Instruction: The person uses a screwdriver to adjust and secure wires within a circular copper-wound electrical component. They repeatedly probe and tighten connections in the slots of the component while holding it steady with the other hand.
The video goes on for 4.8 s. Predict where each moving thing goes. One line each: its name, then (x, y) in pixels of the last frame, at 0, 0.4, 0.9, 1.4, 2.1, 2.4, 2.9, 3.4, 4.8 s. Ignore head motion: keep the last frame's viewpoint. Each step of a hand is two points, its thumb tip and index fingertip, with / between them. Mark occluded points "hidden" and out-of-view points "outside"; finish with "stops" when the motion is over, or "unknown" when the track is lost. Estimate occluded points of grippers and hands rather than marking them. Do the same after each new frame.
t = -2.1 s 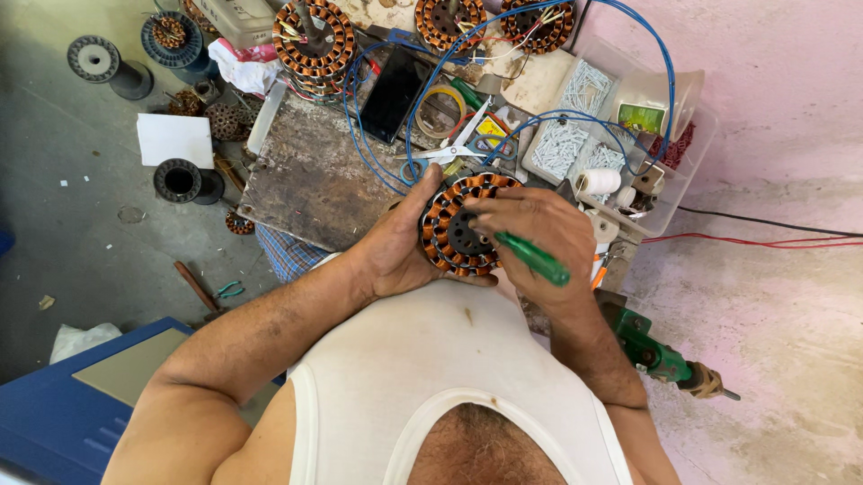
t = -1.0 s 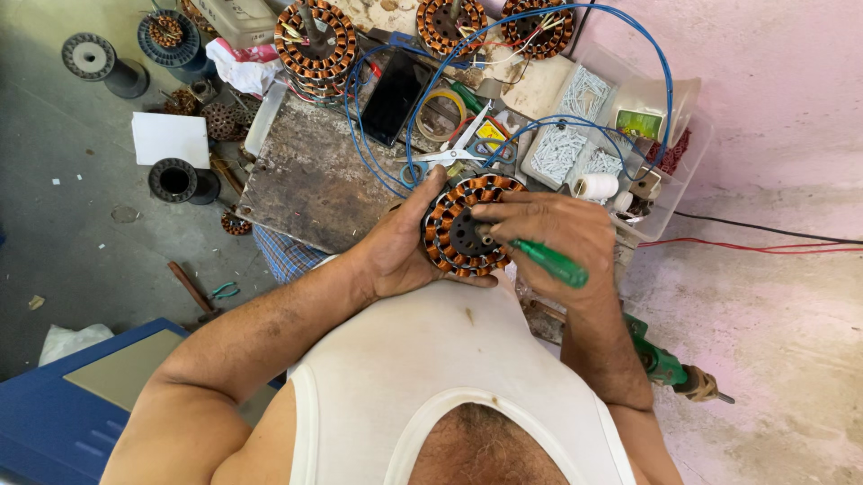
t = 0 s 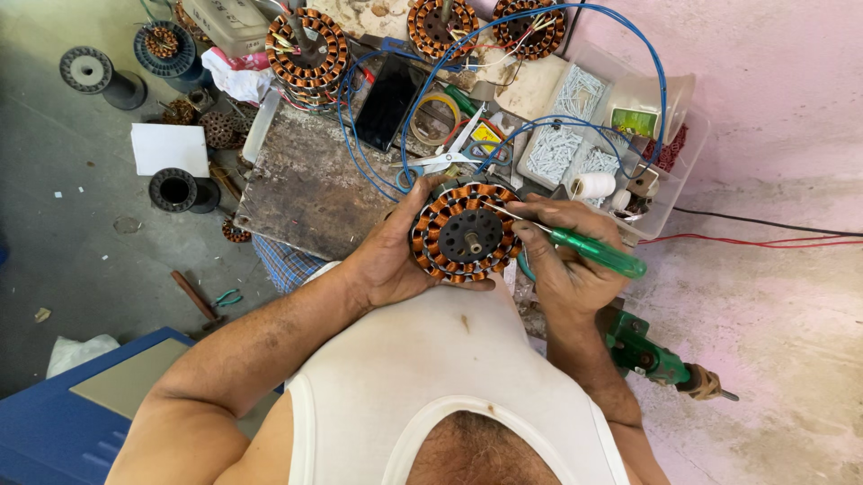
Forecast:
copper-wound fan stator: (467, 234) (464, 233) (466, 231) (466, 229) (461, 230) (459, 225) (458, 226) (457, 228) (445, 231)
green-handled screwdriver: (565, 237) (552, 237) (553, 248) (529, 249) (520, 258) (566, 244) (566, 230) (561, 224) (525, 245)
left hand: (413, 180)/(465, 181) (414, 175)/(484, 191) (415, 173)/(488, 194) (420, 171)/(488, 191) (415, 169)/(485, 188) (407, 186)/(450, 180) (414, 190)/(450, 183) (415, 189)/(453, 181) (402, 178)/(466, 196)
right hand: (522, 224)/(548, 216) (510, 220)/(530, 213) (515, 222)/(529, 217) (490, 228)/(502, 231) (489, 240)/(497, 248) (528, 229)/(555, 227) (521, 218)/(554, 210) (519, 216)/(557, 204) (484, 224)/(509, 222)

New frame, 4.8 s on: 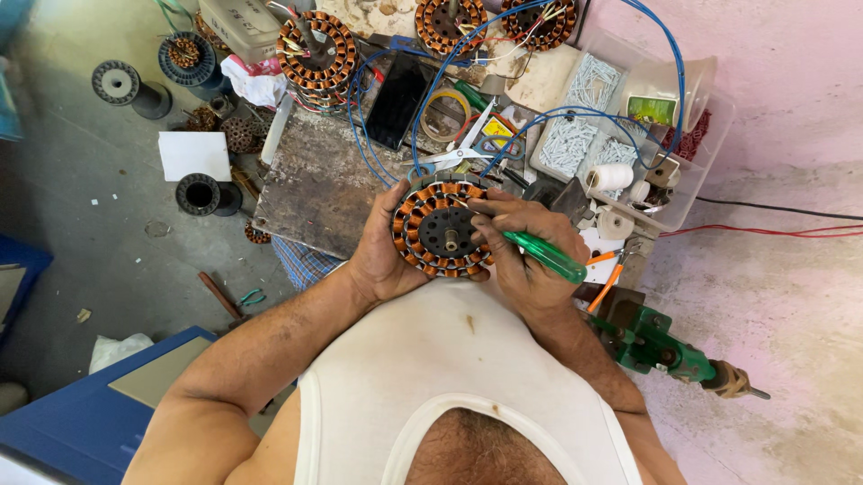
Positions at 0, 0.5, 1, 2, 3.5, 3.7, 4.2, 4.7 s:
green-handled screwdriver: (523, 241) (522, 227) (521, 232) (523, 218) (494, 241) (491, 248) (502, 244) (522, 236)
right hand: (482, 220)/(506, 217) (485, 210)/(507, 205) (482, 211)/(500, 207) (485, 206)/(504, 197) (459, 211)/(487, 214) (456, 217)/(489, 220) (466, 216)/(504, 226) (484, 210)/(515, 210)

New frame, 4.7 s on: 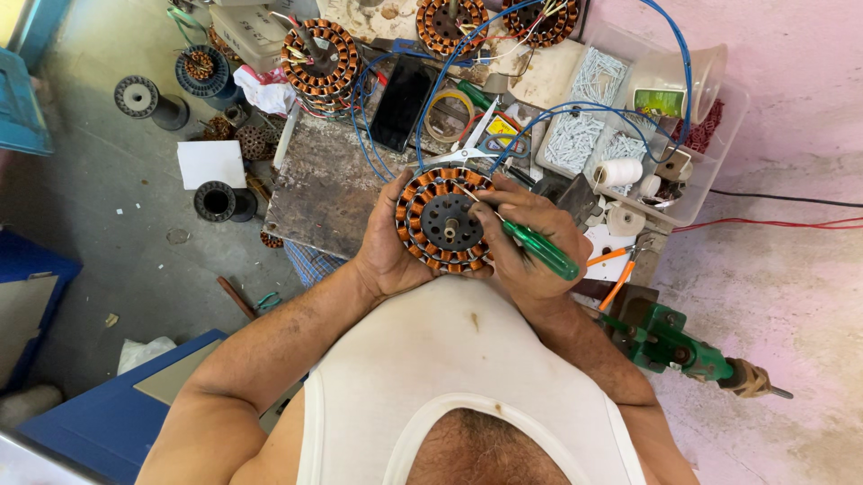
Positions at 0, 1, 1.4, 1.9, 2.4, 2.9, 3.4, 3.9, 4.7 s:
green-handled screwdriver: (519, 233) (518, 223) (512, 202) (519, 210) (516, 230) (511, 233) (499, 234) (499, 227) (534, 219)
right hand: (480, 208)/(511, 208) (479, 208)/(501, 202) (474, 198)/(491, 188) (478, 198)/(500, 193) (476, 203)/(508, 209) (472, 208)/(498, 211) (463, 204)/(487, 209) (466, 199)/(495, 206) (498, 201)/(530, 201)

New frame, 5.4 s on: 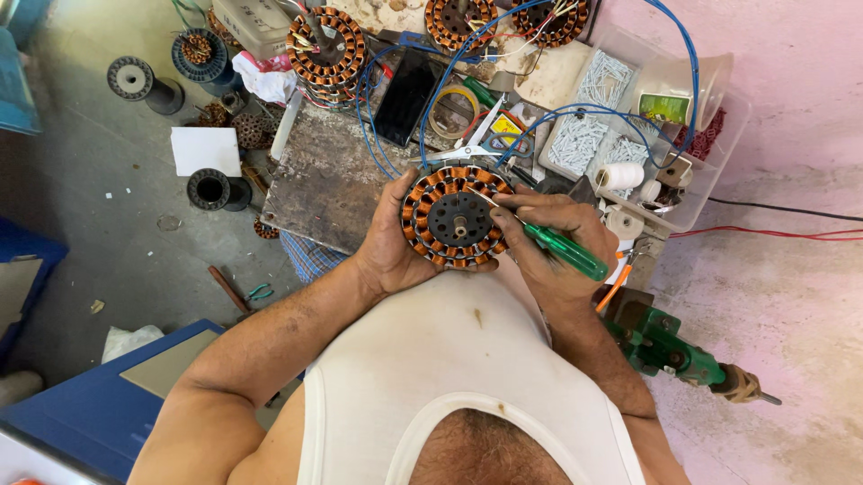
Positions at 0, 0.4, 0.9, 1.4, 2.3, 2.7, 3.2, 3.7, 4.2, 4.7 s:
copper-wound fan stator: (458, 217) (459, 219) (457, 221) (460, 220) (461, 228) (462, 228) (465, 229) stops
green-handled screwdriver: (539, 234) (533, 235) (524, 234) (552, 228) (595, 252) (593, 255) (585, 257) (584, 248) (580, 248) (580, 254)
left hand: (408, 167)/(477, 181) (411, 167)/(480, 183) (410, 169)/(480, 187) (409, 168)/(484, 183) (478, 288)/(464, 250) (479, 285)/(470, 263) (481, 293)/(476, 264) stops
right hand: (500, 211)/(533, 213) (489, 211)/(520, 208) (484, 213)/(507, 211) (511, 210)/(540, 209) (552, 248)/(593, 229) (548, 253)/(591, 232) (542, 256)/(579, 236) (542, 252)/(578, 236) (549, 254)/(574, 236) (545, 260)/(577, 240)

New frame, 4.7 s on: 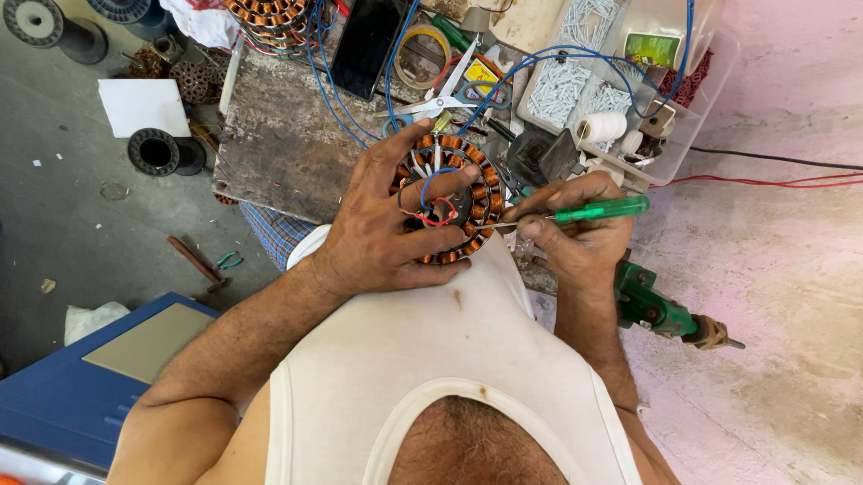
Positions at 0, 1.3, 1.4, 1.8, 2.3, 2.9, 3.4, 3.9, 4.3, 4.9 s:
green-handled screwdriver: (562, 217) (571, 268) (572, 268) (567, 261) (565, 230) (552, 206) (558, 258) (527, 272) (515, 275) (508, 270)
left hand: (459, 262)/(456, 235) (462, 257)/(476, 188) (464, 258)/(477, 187) (463, 258)/(476, 186) (467, 253)/(465, 237) (464, 254)/(458, 234) (469, 251)/(470, 211) (467, 247)/(466, 203) (462, 246)/(460, 201) (461, 241)/(459, 194)
right hand: (526, 224)/(560, 201) (518, 258)/(536, 253) (518, 255)/(538, 251) (520, 252)/(539, 246) (524, 244)/(539, 218) (521, 216)/(545, 190) (519, 242)/(552, 235) (487, 244)/(528, 255) (475, 243)/(514, 256) (472, 239)/(502, 244)

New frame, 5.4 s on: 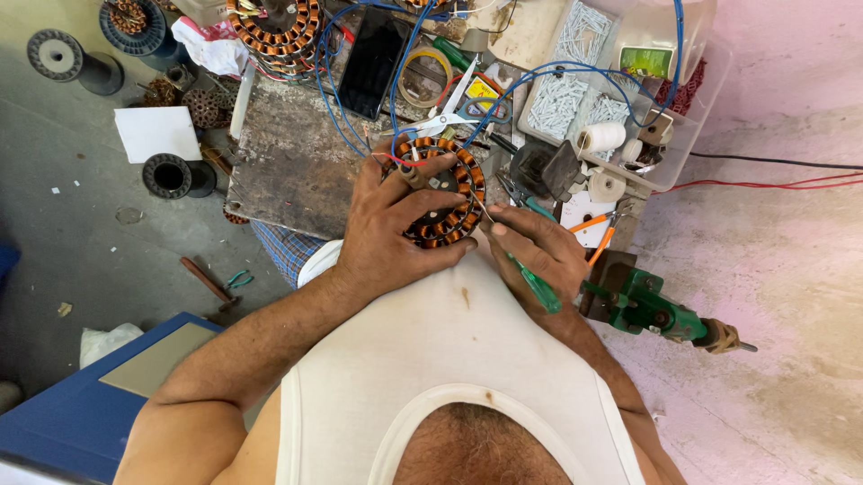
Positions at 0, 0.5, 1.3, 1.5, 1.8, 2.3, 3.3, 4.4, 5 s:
copper-wound fan stator: (430, 191) (430, 188) (430, 186) (429, 186) (430, 188) (440, 195) (450, 199) stops
green-handled screwdriver: (518, 263) (530, 249) (542, 243) (552, 221) (565, 205) (543, 175) (521, 161) (523, 165) (528, 164)
left hand: (466, 244)/(456, 201) (464, 240)/(461, 203) (467, 236)/(455, 213) (465, 240)/(456, 214) (463, 241)/(450, 208) (460, 255)/(455, 227) (466, 256)/(454, 235) (463, 260)/(449, 237) (467, 262)/(462, 237)
right hand: (484, 233)/(497, 224) (495, 222)/(515, 213) (509, 216)/(526, 212) (520, 205)/(539, 193) (529, 197)/(567, 162) (502, 188)/(578, 99) (490, 189)/(548, 79) (489, 193)/(564, 95) (500, 185)/(557, 86)

